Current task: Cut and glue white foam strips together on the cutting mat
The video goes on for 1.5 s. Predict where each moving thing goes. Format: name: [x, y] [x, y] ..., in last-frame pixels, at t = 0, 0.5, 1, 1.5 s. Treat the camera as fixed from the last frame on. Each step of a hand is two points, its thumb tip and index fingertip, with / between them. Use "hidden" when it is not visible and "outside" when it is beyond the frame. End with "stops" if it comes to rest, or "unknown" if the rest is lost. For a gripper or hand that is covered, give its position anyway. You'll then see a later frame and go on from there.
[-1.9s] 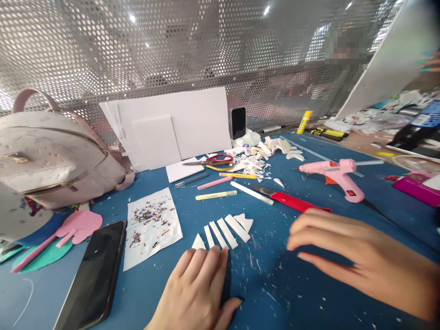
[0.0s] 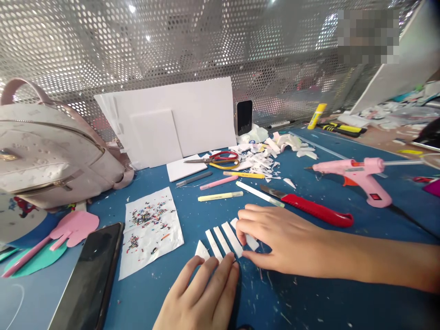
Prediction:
right hand: [246, 252]/[253, 248] [244, 243]/[249, 247] [245, 246]/[249, 249] [245, 236]/[251, 243]

